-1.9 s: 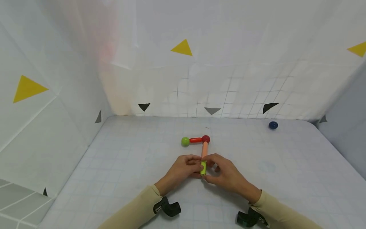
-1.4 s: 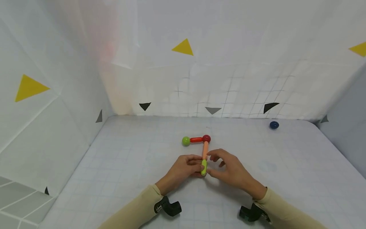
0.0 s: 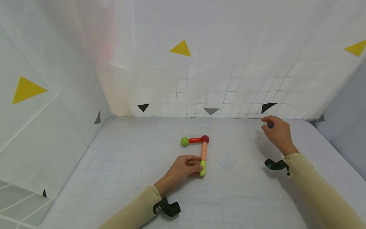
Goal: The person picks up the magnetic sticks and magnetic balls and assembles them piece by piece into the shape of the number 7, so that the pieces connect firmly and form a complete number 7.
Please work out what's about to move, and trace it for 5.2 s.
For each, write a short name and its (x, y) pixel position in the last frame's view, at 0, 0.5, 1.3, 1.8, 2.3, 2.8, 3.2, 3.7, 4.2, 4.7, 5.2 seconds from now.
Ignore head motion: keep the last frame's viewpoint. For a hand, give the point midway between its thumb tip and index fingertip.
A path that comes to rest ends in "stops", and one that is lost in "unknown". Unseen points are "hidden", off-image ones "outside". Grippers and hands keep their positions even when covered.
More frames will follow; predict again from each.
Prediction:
dark blue magnetic ball: (271, 125) (272, 125) (272, 128) (272, 128) (270, 127) (265, 127) (260, 129) (252, 133) (244, 137) (239, 140) (234, 144)
right hand: (267, 123) (277, 124) (275, 126) (275, 128) (273, 127) (268, 127) (263, 130) (255, 133) (246, 138) (242, 142) (236, 145)

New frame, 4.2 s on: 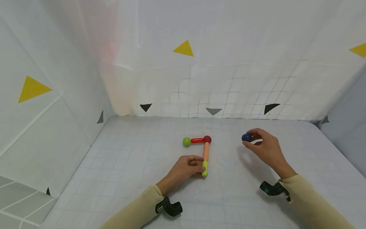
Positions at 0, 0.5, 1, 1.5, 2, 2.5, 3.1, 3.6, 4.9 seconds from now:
dark blue magnetic ball: (246, 138) (242, 141) (237, 144) (229, 150) (224, 155) (218, 162) (214, 169) (209, 176) (204, 181)
right hand: (249, 139) (245, 142) (238, 145) (231, 151) (226, 156) (220, 163) (215, 170) (211, 177) (207, 182)

